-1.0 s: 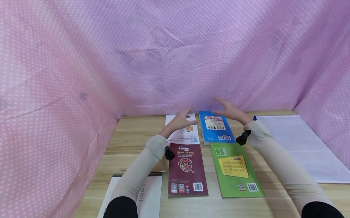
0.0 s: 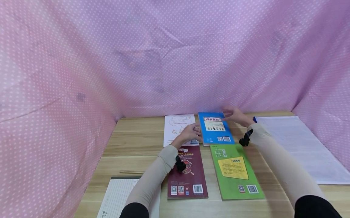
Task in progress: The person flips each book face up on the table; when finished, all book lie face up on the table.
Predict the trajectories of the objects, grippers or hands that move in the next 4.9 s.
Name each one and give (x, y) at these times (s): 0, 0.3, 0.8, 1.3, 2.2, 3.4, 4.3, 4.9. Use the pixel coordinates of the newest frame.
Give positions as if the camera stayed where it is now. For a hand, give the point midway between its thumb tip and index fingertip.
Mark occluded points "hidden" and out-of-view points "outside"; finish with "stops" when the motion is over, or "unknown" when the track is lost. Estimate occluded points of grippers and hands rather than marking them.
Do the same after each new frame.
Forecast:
left hand: (202, 133) (202, 134) (203, 134) (204, 137) (203, 137) (204, 138) (203, 140) (202, 143)

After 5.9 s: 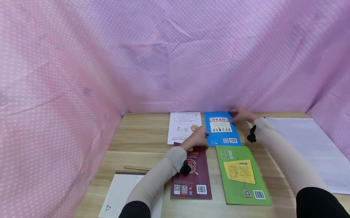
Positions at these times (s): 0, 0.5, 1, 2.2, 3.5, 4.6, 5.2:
blue book: (222, 128) (222, 128) (222, 127) (221, 124) (217, 121) (214, 121) (208, 120)
left hand: (209, 142) (209, 142) (207, 144) (211, 141) (217, 133) (217, 123) (208, 122)
right hand: (229, 116) (229, 116) (230, 110) (228, 102) (220, 99) (217, 98) (209, 106)

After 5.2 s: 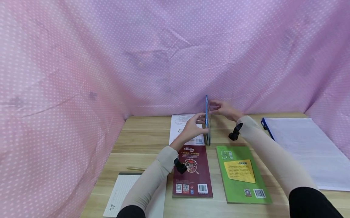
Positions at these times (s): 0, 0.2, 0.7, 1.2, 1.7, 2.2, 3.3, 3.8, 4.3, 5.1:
blue book: (208, 121) (206, 121) (204, 121) (202, 122) (203, 124) (206, 125) (216, 128) (221, 128) (222, 129) (225, 129)
left hand: (207, 122) (205, 121) (200, 121) (196, 124) (195, 127) (196, 131) (205, 135) (209, 138) (210, 139) (213, 139)
right hand: (209, 107) (207, 110) (205, 115) (205, 118) (207, 119) (211, 120) (221, 122) (226, 122) (227, 121) (231, 121)

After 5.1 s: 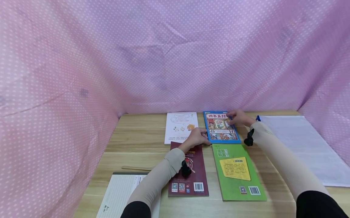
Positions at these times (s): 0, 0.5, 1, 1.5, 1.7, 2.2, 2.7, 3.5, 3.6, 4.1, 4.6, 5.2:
left hand: (209, 137) (209, 138) (210, 139) (210, 139) (208, 137) (194, 126) (174, 124) (164, 135) stops
right hand: (227, 120) (228, 120) (227, 120) (228, 120) (228, 120) (225, 116) (214, 113) (200, 117) (199, 117) (196, 117) stops

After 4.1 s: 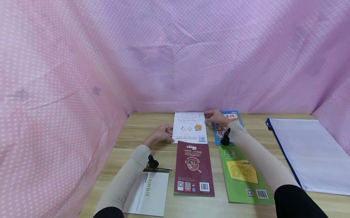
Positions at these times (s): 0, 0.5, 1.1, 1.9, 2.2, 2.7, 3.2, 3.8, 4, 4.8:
white book with cartoon cat: (190, 127) (190, 127) (190, 127) (190, 127) (189, 125) (190, 124) (190, 123) (190, 122) (190, 122) (187, 121)
right hand: (204, 117) (202, 117) (202, 117) (202, 115) (202, 111) (204, 108) (204, 109) (203, 107) (202, 107) (197, 106)

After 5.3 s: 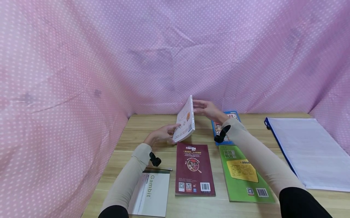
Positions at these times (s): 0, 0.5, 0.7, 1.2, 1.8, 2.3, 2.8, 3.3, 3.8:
white book with cartoon cat: (185, 121) (183, 121) (182, 120) (180, 120) (176, 118) (172, 119) (165, 120) (166, 123) (175, 125)
left hand: (176, 134) (176, 132) (177, 129) (178, 114) (174, 111) (164, 111) (153, 114) (151, 121) (158, 125)
right hand: (192, 106) (189, 106) (187, 106) (184, 106) (179, 107) (177, 113) (172, 119) (175, 121) (183, 123)

